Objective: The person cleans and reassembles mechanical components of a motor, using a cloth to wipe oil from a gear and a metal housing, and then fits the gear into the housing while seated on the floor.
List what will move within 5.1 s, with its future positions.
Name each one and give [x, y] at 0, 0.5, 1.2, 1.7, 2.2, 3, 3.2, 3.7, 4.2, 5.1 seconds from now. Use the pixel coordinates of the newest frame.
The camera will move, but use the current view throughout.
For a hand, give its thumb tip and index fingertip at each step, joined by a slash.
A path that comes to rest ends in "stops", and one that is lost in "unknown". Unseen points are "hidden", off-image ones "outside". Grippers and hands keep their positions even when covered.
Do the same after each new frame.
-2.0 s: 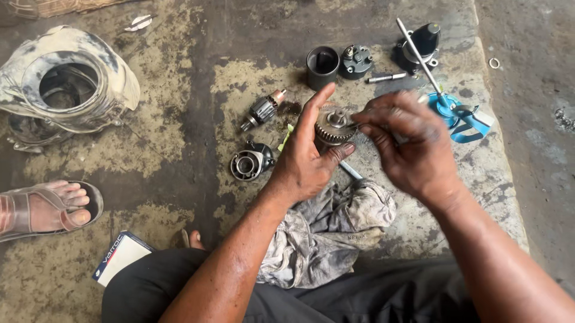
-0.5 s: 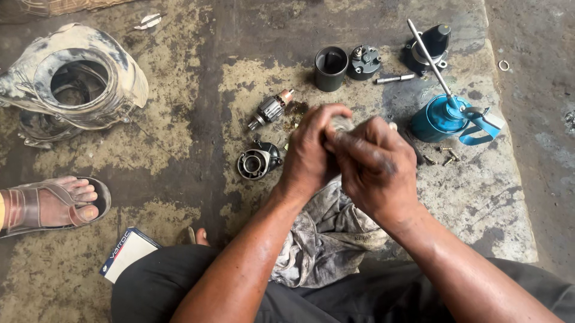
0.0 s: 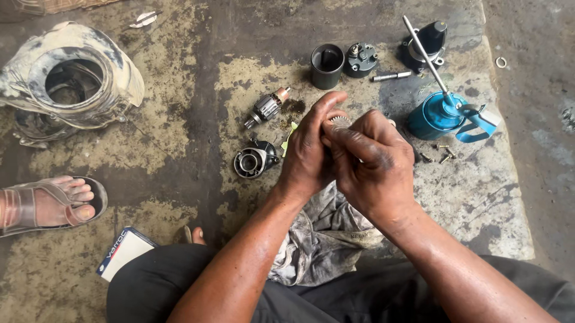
metal gear and shaft assembly: [338, 127] [341, 124] [346, 155] [343, 150] [341, 153] [337, 149] [338, 147] [344, 147] [338, 144] [311, 115]
stained grey cloth: [319, 238] [319, 238] [319, 238] [319, 238] [319, 238] [319, 238] [319, 238] [319, 238] [319, 238] [351, 168]
left hand: [345, 135]/[336, 97] [340, 129]/[337, 88] [358, 169]/[368, 97] [357, 167]/[355, 82] [352, 162]/[351, 78] [352, 168]/[351, 82] [351, 169]/[350, 83] [354, 166]/[348, 81] [349, 163]/[345, 75] [313, 107]/[308, 78]
right hand: [329, 143]/[332, 139] [332, 146]/[340, 151] [352, 139]/[343, 136] [356, 135]/[345, 140] [354, 134]/[338, 136] [347, 133]/[338, 143] [343, 135]/[336, 134] [353, 125]/[347, 123] [350, 124]/[346, 119] [354, 140]/[350, 119]

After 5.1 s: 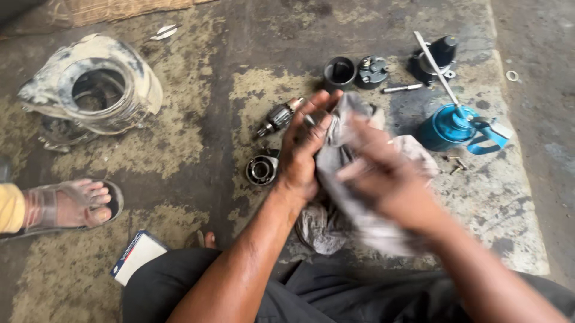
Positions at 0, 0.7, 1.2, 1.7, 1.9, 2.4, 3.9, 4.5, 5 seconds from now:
metal gear and shaft assembly: [322, 127] [304, 132] [405, 125] [381, 154] [412, 129] [398, 168] [351, 137] [343, 140] [336, 138]
stained grey cloth: [359, 179] [338, 207] [358, 199] [354, 201] [364, 189] [358, 186] [359, 184] [340, 193] [337, 199]
left hand: [323, 120]/[319, 93] [292, 107]/[301, 98] [335, 122]/[331, 82] [363, 204]/[337, 198] [346, 182]/[335, 177] [332, 123]/[309, 135] [328, 133]/[348, 122] [311, 123]/[341, 111] [315, 127]/[320, 112]
right hand: [363, 153]/[359, 132] [344, 194]/[332, 184] [394, 137]/[390, 111] [369, 172]/[393, 157] [389, 129]/[389, 131] [393, 207]/[374, 168] [404, 103]/[398, 121] [364, 141]/[360, 133] [342, 152]/[340, 140]

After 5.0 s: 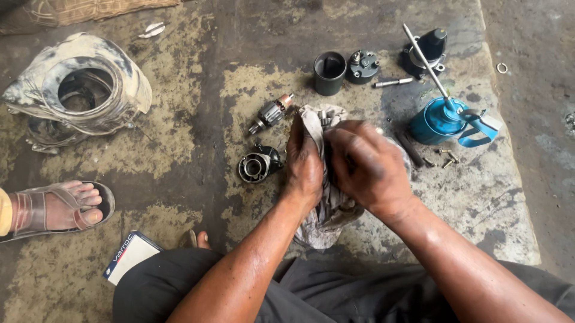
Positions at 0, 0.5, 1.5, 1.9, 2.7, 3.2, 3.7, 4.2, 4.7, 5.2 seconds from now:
metal gear and shaft assembly: [329, 133] [342, 129] [375, 157] [357, 166] [371, 137] [359, 151] [372, 140] [376, 143] [357, 156] [377, 145]
stained grey cloth: [329, 193] [333, 185] [332, 193] [328, 191] [340, 184] [336, 182] [341, 188] [343, 185] [330, 192] [336, 183]
left hand: [308, 122]/[313, 107] [316, 121]/[333, 108] [352, 162]/[360, 142] [342, 134]/[343, 128] [338, 137]/[353, 132] [324, 127]/[329, 130] [351, 139]/[345, 144] [339, 138]/[349, 143] [329, 133]/[333, 140] [349, 143]/[351, 132]
right hand: [335, 147]/[332, 135] [362, 137]/[369, 116] [381, 132]/[366, 155] [345, 190]/[350, 150] [376, 164]/[373, 112] [355, 175]/[354, 136] [363, 168]/[363, 127] [372, 170]/[369, 129] [347, 180]/[349, 137] [363, 166]/[367, 130]

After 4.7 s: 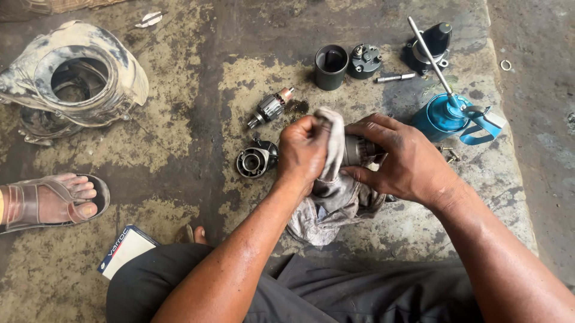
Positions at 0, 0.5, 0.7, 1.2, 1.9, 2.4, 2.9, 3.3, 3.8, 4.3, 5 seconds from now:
metal gear and shaft assembly: [358, 151] [379, 140] [366, 141] [388, 152] [404, 187] [414, 145] [414, 141] [384, 168] [382, 180] [390, 154] [421, 127]
stained grey cloth: [330, 187] [338, 178] [334, 179] [346, 183] [349, 196] [352, 176] [377, 172] [355, 184] [340, 194] [353, 182] [336, 153]
left hand: [330, 127]/[333, 134] [351, 137]/[353, 125] [343, 114]/[341, 124] [356, 134]/[363, 127] [373, 174]/[379, 165] [368, 140]/[367, 134] [381, 158]/[382, 160] [373, 141]/[361, 143] [358, 178]/[358, 167] [371, 170]/[361, 148] [283, 112]/[340, 102]
right hand: [348, 175]/[350, 131] [365, 161]/[370, 124] [352, 164]/[374, 128] [406, 174]/[392, 130] [429, 158]/[376, 166] [464, 104]/[410, 144] [443, 106]/[412, 122] [394, 126]/[386, 151] [382, 138]/[368, 155] [387, 134]/[386, 123] [464, 98]/[442, 99]

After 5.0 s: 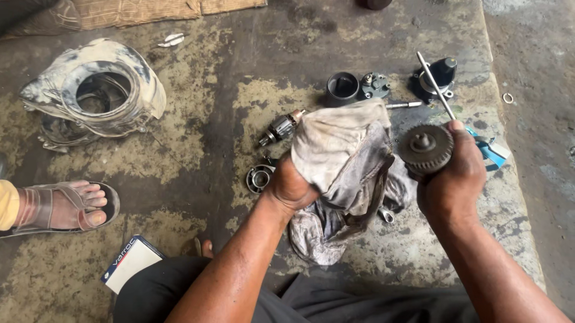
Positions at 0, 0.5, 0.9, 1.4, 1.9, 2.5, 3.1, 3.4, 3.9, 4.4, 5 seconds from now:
metal gear and shaft assembly: [425, 149] [403, 168] [479, 156] [490, 123] [358, 196] [351, 186] stops
stained grey cloth: [343, 170] [363, 190] [266, 128] [133, 197] [133, 228] stops
round metal housing plate: [261, 178] [261, 178] [261, 178] [261, 178] [261, 178] [261, 178] [261, 178] [261, 178] [248, 173] [319, 154] [276, 134]
black conical motor housing: [434, 80] [434, 80] [434, 80] [434, 80] [434, 80] [434, 80] [466, 65] [440, 81] [422, 95] stops
left hand: [300, 130]/[351, 123] [387, 177]/[385, 164] [239, 84]/[251, 77] [134, 174]/[141, 165] [340, 155]/[337, 139] [251, 79]/[248, 71] [279, 71]/[282, 69] [247, 63]/[243, 57] [206, 62]/[194, 46] [316, 110]/[334, 116] [269, 111]/[289, 103]
right hand: [464, 125]/[444, 125] [409, 143]/[387, 140] [469, 102]/[424, 129] [553, 88]/[455, 126] [350, 221]/[341, 170] [521, 39]/[498, 54] [484, 69]/[488, 61] [456, 77]/[462, 66] [290, 186]/[260, 163] [353, 134]/[348, 136] [344, 202]/[342, 162]

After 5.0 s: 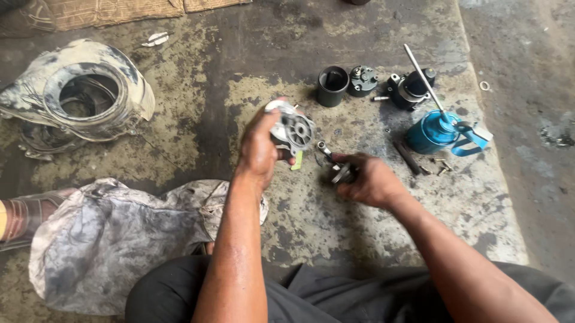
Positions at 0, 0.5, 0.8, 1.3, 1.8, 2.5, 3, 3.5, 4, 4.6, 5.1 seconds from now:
metal gear and shaft assembly: [344, 173] [370, 160] [376, 155] [362, 159] [370, 153] [356, 156] [326, 136] [314, 122] [363, 164] [386, 180] [386, 178]
round metal housing plate: [291, 127] [342, 148] [343, 144] [335, 138] [347, 132] [338, 149] [308, 121] [279, 110] [339, 134] [370, 145] [369, 145]
tiny metal bushing: [387, 131] [387, 131] [387, 131] [387, 131] [387, 131] [387, 131] [387, 131] [387, 131] [400, 126] [379, 138] [380, 143]
left hand: [269, 107]/[286, 100] [331, 120]/[341, 130] [323, 117]/[352, 129] [314, 114]/[342, 115] [342, 116]/[350, 127] [328, 120]/[339, 122] [299, 111]/[309, 96] [265, 97]/[286, 82] [330, 113]/[360, 112] [363, 132]/[385, 125] [357, 129]/[382, 127]
right hand: [341, 193]/[336, 155] [366, 176]/[363, 145] [373, 172]/[377, 146] [361, 180]/[361, 149] [367, 164]/[367, 142] [357, 176]/[354, 150] [373, 133]/[370, 117] [317, 170]/[321, 165] [402, 129]/[397, 124] [384, 139]/[382, 133] [386, 132]/[382, 130]

